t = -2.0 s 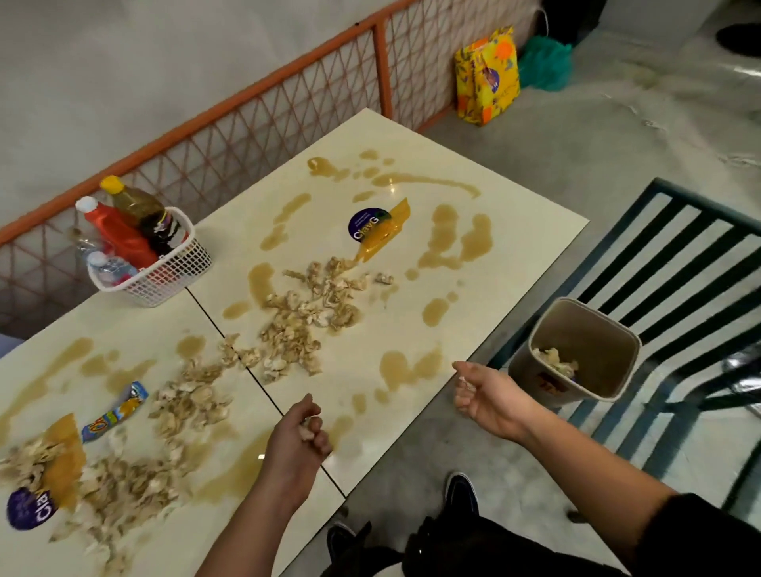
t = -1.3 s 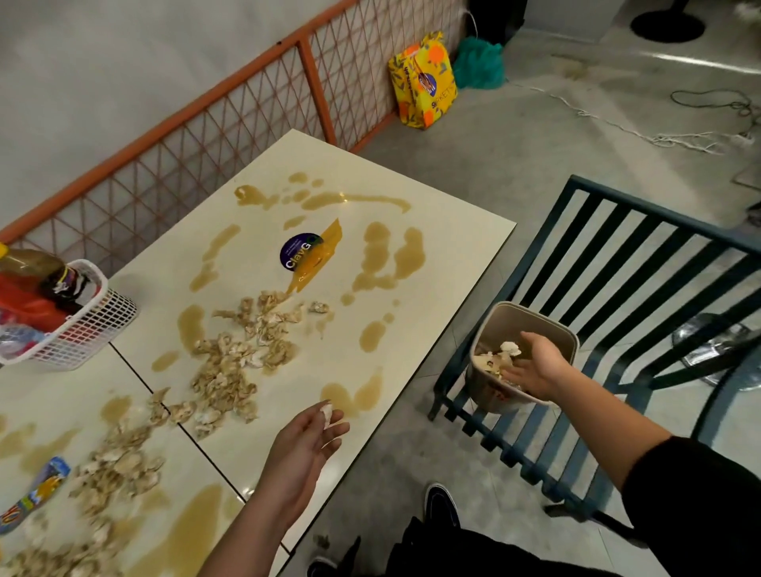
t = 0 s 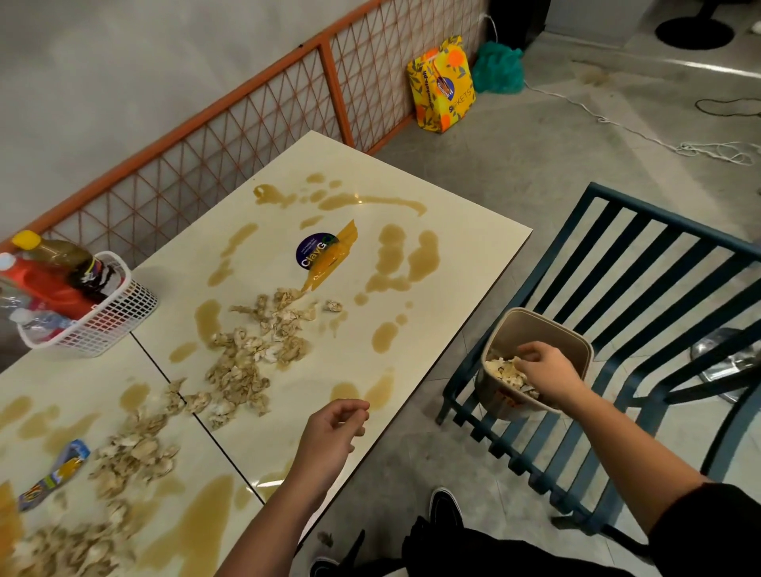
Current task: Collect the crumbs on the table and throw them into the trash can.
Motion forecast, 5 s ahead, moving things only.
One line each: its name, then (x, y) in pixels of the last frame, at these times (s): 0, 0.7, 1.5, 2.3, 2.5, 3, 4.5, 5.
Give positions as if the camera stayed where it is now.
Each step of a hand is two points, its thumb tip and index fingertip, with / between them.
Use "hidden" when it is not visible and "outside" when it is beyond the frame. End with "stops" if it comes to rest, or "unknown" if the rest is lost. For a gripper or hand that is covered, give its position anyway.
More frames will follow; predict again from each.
small tan crumpled scrap: hidden hidden (150, 487) (122, 504) (113, 517) (38, 560) (137, 525) (361, 433)
long whitish tissue scrap: hidden outside outside outside outside outside outside (136, 541)
left hand: (361, 415)/(370, 409) outside/(130, 576) outside outside outside outside outside (105, 546)/(151, 481)
right hand: (516, 363)/(517, 351) (240, 474)/(235, 476) (151, 499)/(150, 476) (115, 520)/(116, 514) (97, 529)/(99, 538) (30, 547)/(23, 572) (128, 515)/(120, 532) (367, 436)/(355, 409)

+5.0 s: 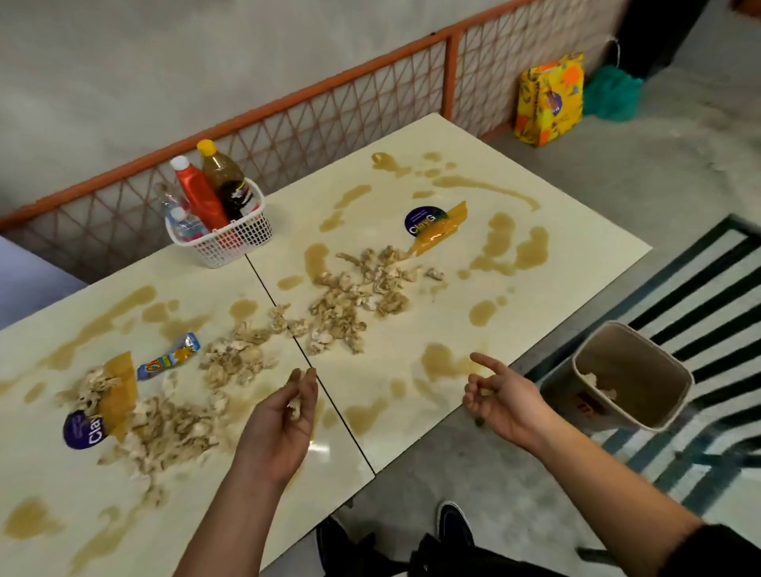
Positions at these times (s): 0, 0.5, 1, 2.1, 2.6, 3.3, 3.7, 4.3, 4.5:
small tan crumpled scrap: (478, 385) (619, 376) hidden hidden hidden hidden hidden hidden hidden
long whitish tissue scrap: (293, 408) (387, 397) (481, 387) (582, 357) hidden hidden hidden hidden hidden
small pale crumb: hidden hidden hidden hidden hidden hidden hidden (184, 452) (168, 426)
left hand: (298, 393)/(302, 366) (431, 371)/(411, 344) (453, 354)/(463, 355) (479, 385)/(483, 368) (375, 394)/(390, 392) (209, 505)/(216, 510) (128, 539)/(138, 542) (79, 476)/(88, 478) (54, 416)/(69, 427)
right hand: (481, 391)/(470, 364) (622, 365)/(626, 354) (496, 383)/(472, 394) (577, 364)/(567, 362) (565, 375)/(545, 377) (260, 431)/(262, 434) (219, 466)/(213, 448) (176, 461)/(187, 455) (157, 429)/(176, 423)

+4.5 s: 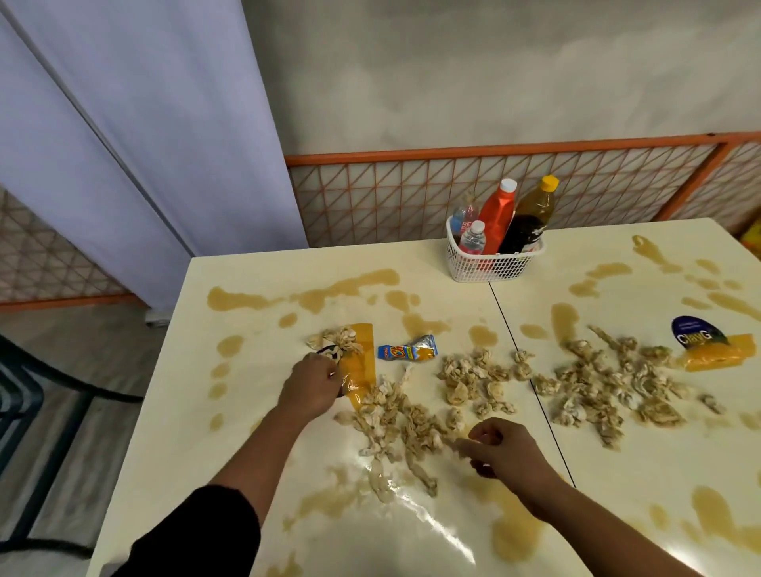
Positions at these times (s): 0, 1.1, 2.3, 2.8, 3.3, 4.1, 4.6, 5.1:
small pale crumb: (465, 444) (494, 435) hidden outside hidden hidden hidden hidden
whitish crumpled tissue wad: (337, 372) (330, 391) (583, 469) (749, 495) outside outside hidden hidden
left hand: (336, 367)/(337, 381) (326, 393)/(321, 406) (589, 447)/(595, 472) outside/(760, 498) outside outside outside (576, 512)/(588, 518)
right hand: (459, 443)/(470, 444) (483, 444)/(470, 431) (735, 524)/(710, 498) outside outside outside outside (691, 529)/(673, 525)

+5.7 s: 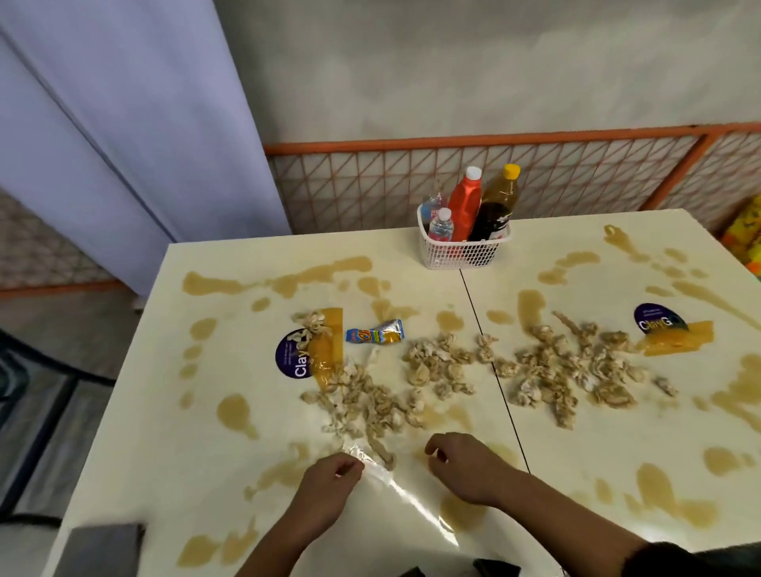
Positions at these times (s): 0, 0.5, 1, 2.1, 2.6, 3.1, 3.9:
twisted brown tissue strip: (382, 452) (379, 450) (380, 448) (428, 458) (427, 465) (424, 462) hidden
bunch of pale tissue scraps: (353, 452) (348, 450) (343, 448) (345, 443) (329, 438) (297, 400) (294, 344)
left hand: (360, 468)/(364, 478) (344, 465)/(348, 446) (340, 452)/(337, 443) (346, 406)/(351, 404) (347, 428)/(334, 415) (306, 372)/(308, 374) (291, 351)/(294, 356)
right hand: (431, 453)/(426, 448) (391, 482)/(386, 460) (387, 470)/(388, 460) (421, 425)/(422, 451) (411, 464)/(399, 453) (403, 427)/(393, 438) (416, 414)/(430, 445)

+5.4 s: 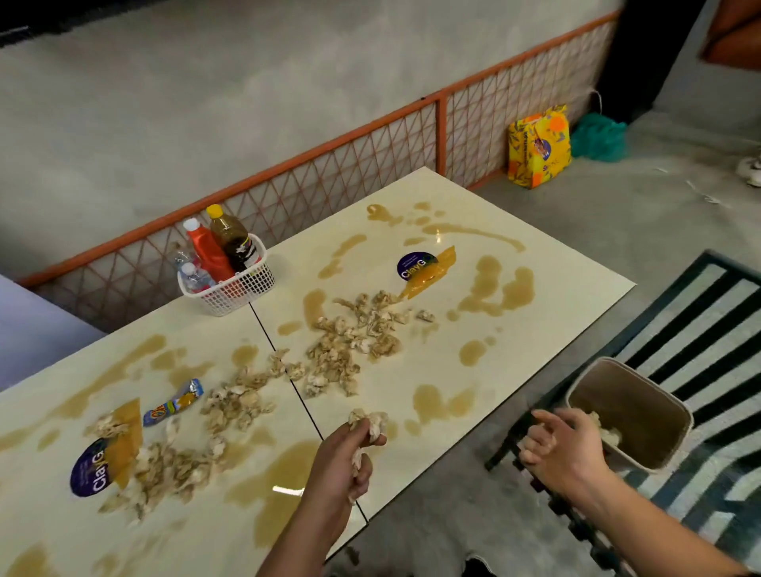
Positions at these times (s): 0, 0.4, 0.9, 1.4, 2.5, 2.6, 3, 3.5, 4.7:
bunch of pale tissue scraps: (366, 431) (418, 429) (511, 453) (533, 438) (631, 431) (627, 416) (623, 413) hidden hidden
small cream tissue ball: hidden hidden hidden (453, 429) (447, 439) (445, 434) (455, 434) (510, 432) hidden
left hand: (366, 424)/(379, 429) (420, 421)/(431, 429) (517, 444)/(518, 466) (480, 447)/(478, 410) (440, 430)/(460, 438) (440, 428)/(463, 432) (455, 427)/(474, 432) (520, 437)/(518, 428) (413, 427)/(423, 423)
right hand: (550, 417)/(543, 423) (651, 414)/(635, 411) (509, 425)/(484, 428) (528, 427)/(512, 420) (631, 434)/(625, 420) (631, 422)/(624, 414) (643, 389)/(625, 409) (525, 426)/(509, 436) (574, 410)/(558, 415)

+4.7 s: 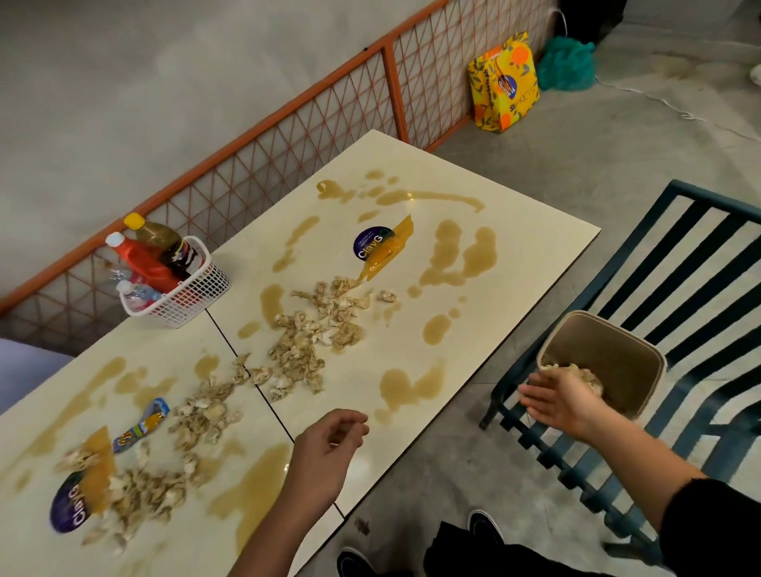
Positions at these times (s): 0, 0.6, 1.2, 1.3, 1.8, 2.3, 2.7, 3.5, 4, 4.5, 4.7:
tan crumpled tissue piece: hidden hidden hidden hidden (149, 499) (147, 496) (106, 535) (42, 557) (195, 486) (436, 427) (509, 407)
small white tissue bit: hidden hidden hidden hidden hidden outside outside outside (183, 490) hidden hidden
left hand: (355, 431)/(364, 425) (195, 532)/(200, 532) outside/(111, 574) outside/(106, 557) (95, 566)/(103, 551) outside/(3, 569) outside (19, 568)/(29, 564) (172, 488)/(191, 474) (299, 449)/(296, 449) (321, 432)/(345, 429)
right hand: (532, 375)/(518, 381) (279, 435)/(277, 441) (157, 533)/(150, 518) (158, 529)/(145, 518) (155, 523)/(155, 507) (151, 508)/(151, 506) (95, 518)/(86, 537) (13, 540)/(27, 542) (172, 507)/(169, 500) (435, 420)/(423, 417) (520, 392)/(497, 412)

